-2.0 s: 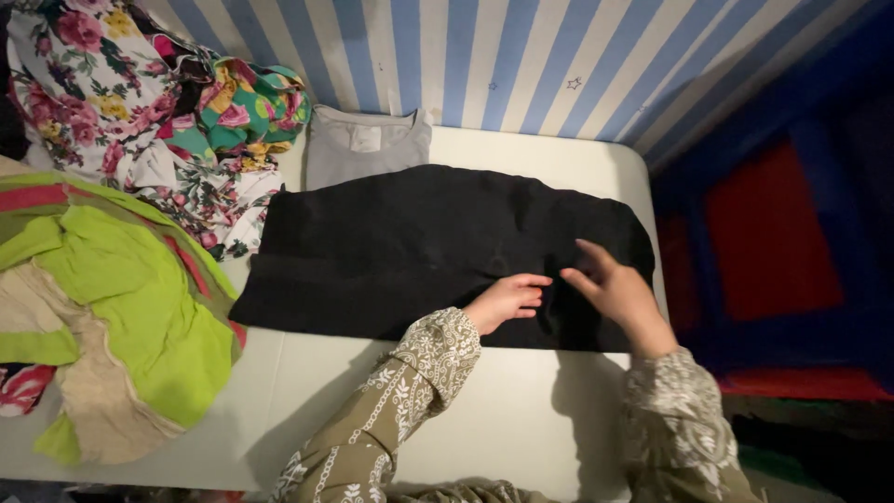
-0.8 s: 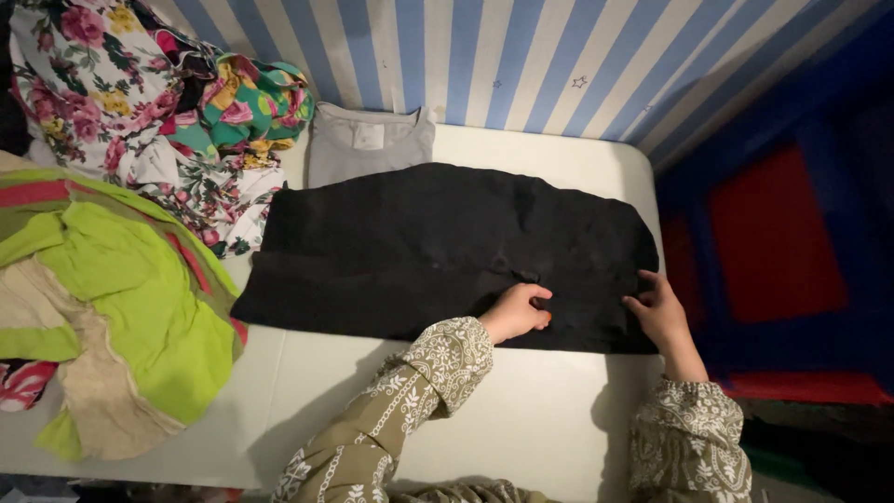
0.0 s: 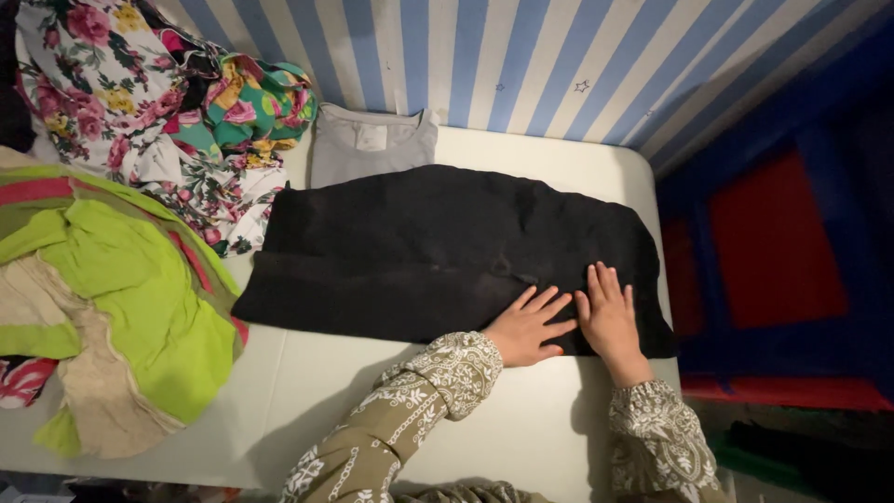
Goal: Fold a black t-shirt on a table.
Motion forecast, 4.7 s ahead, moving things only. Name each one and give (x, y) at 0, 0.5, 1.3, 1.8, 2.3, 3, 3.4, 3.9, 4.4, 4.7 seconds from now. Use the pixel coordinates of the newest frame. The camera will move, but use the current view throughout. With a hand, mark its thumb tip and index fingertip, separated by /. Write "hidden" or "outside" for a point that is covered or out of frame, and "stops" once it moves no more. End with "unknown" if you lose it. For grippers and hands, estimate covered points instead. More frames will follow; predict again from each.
black t-shirt: (458, 260) (455, 262) (460, 261) (462, 260) (470, 265) (468, 261) (466, 282) (456, 295) (455, 298) (467, 288)
left hand: (561, 350)/(574, 325) (556, 344)/(573, 323) (606, 333)/(603, 333) (591, 327)/(597, 301) (478, 222)/(494, 196) (384, 190)/(390, 177) (348, 255)/(354, 240) (352, 256)/(368, 249) (363, 276)/(360, 266) (334, 241)/(343, 221)
right hand: (579, 292)/(590, 264) (601, 294)/(600, 281) (616, 295)/(615, 278) (604, 298)/(608, 275) (639, 249)/(640, 233) (624, 223)/(623, 207) (638, 287)/(636, 275) (608, 260)/(597, 228) (596, 247)/(595, 224) (633, 246)/(639, 222)

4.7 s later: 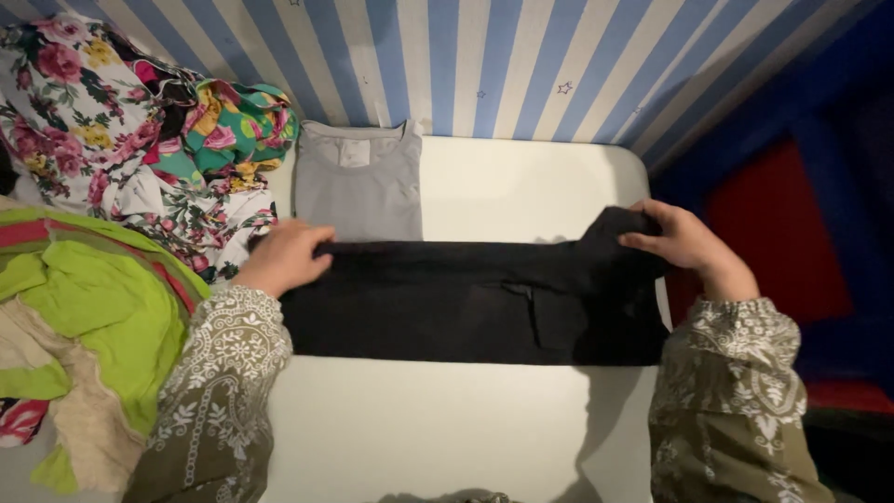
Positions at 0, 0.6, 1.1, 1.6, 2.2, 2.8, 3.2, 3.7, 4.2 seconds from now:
left hand: (324, 261)/(332, 240) (246, 233)/(258, 211) (276, 321)/(267, 313) (269, 266)/(256, 270) (270, 286)/(253, 312) (284, 304)/(262, 297) (295, 293)/(262, 291) (254, 337)/(257, 280) (258, 314)/(262, 290)
right hand: (620, 243)/(624, 219) (694, 224)/(678, 198) (637, 338)/(625, 339) (626, 264)/(640, 280) (627, 272)/(640, 253) (623, 265)/(641, 259) (631, 262)/(651, 261) (637, 266)/(650, 257) (641, 271)/(647, 256)

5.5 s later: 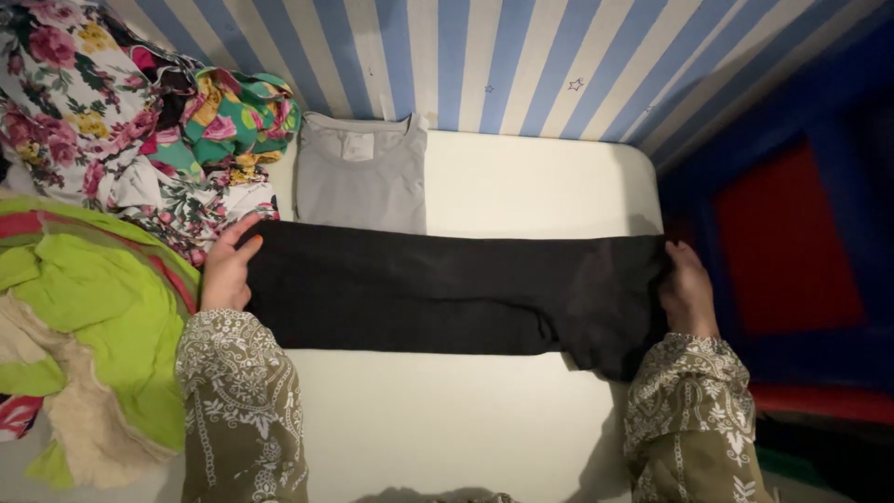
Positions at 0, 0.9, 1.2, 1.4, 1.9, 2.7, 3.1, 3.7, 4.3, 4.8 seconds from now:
left hand: (266, 238)/(256, 213) (258, 242)/(241, 218) (286, 234)/(273, 213) (421, 261)/(423, 265) (579, 344)/(591, 339) (579, 281)/(573, 260) (560, 271)/(566, 249) (575, 304)/(573, 267) (576, 312)/(584, 286) (561, 317)/(572, 288)
right hand: (664, 248)/(672, 239) (654, 235)/(665, 235) (667, 253)/(666, 249) (650, 282)/(642, 271) (621, 312)/(606, 304) (634, 295)/(646, 280) (647, 265)/(655, 265) (609, 273)/(613, 251) (606, 318)/(599, 305) (594, 317)/(592, 309)

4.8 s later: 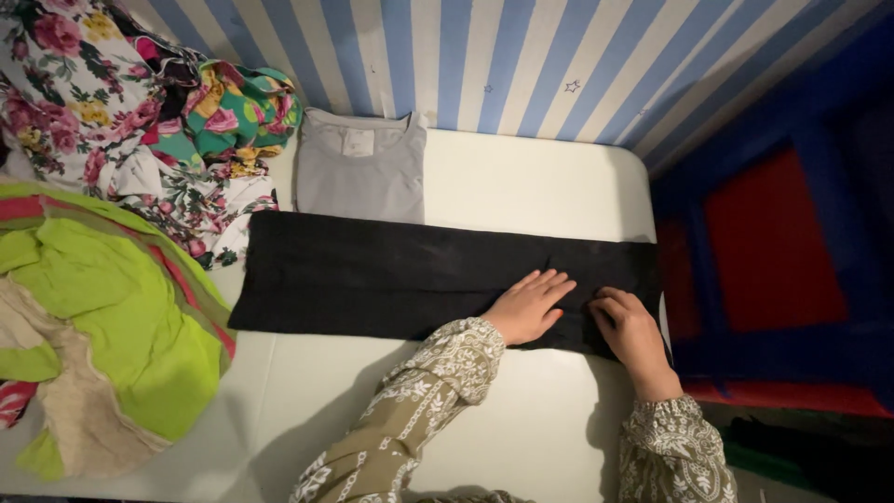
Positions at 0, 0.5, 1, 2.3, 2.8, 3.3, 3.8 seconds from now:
left hand: (561, 312)/(573, 283) (372, 255)/(362, 229) (290, 257)/(247, 256) (374, 276)/(349, 240) (503, 291)/(497, 254) (361, 271)/(347, 243) (395, 266)/(379, 235)
right hand: (594, 312)/(592, 305) (654, 289)/(654, 290) (575, 289)/(573, 274) (528, 264)/(531, 239) (531, 264)/(535, 234) stops

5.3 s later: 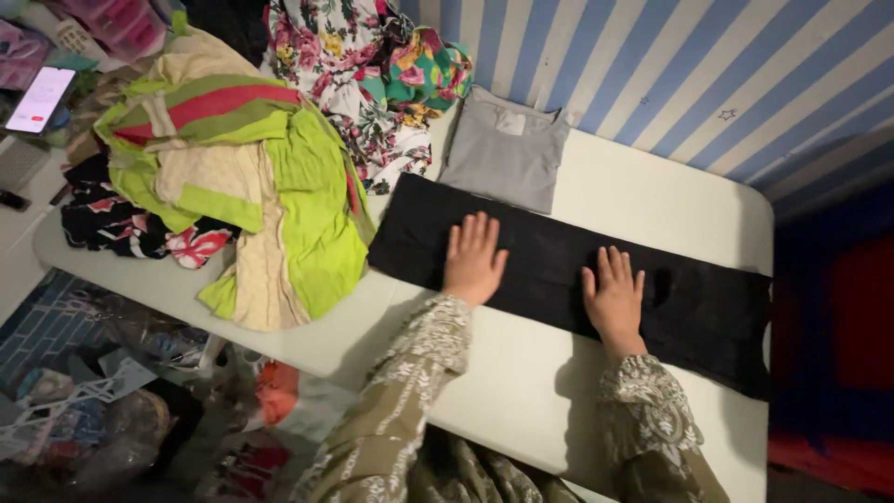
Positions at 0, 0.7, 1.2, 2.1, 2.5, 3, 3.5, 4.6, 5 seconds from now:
black t-shirt: (559, 277) (559, 277) (559, 277) (559, 277) (559, 277) (558, 289) (579, 290) (644, 296) (649, 295)
left hand: (502, 250)/(492, 218) (492, 243)/(480, 212) (495, 238)/(482, 207) (562, 271)/(560, 234) (451, 237)/(441, 207) (392, 226)/(365, 204) (459, 222)/(447, 210) (540, 269)/(541, 237) (542, 276)/(540, 240)
right hand: (586, 270)/(603, 248) (625, 274)/(640, 257) (686, 313)/(703, 289) (658, 281)/(672, 259) (725, 305)/(746, 288) (639, 298)/(657, 273) (594, 282)/(593, 261) (592, 281)/(605, 274) (592, 283)/(611, 274)

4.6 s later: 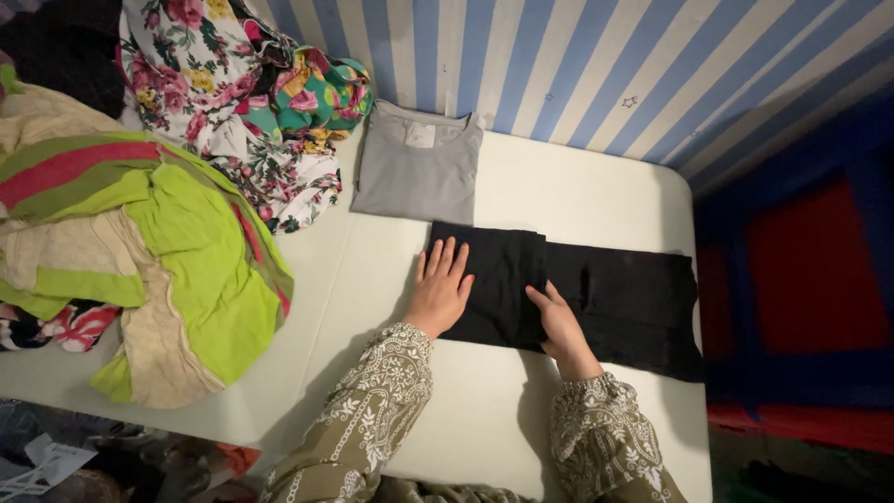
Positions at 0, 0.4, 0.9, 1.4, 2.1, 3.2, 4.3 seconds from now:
left hand: (469, 275)/(465, 243) (473, 281)/(465, 246) (425, 334)/(421, 326) (438, 291)/(435, 290) (462, 274)/(462, 243) (461, 257)/(454, 226) (476, 277)/(475, 243)
right hand: (518, 278)/(532, 268) (517, 280)/(538, 267) (521, 312)/(549, 273) (535, 297)/(544, 269) (482, 296)/(480, 293) (555, 271)/(567, 242) (497, 273)/(505, 246)

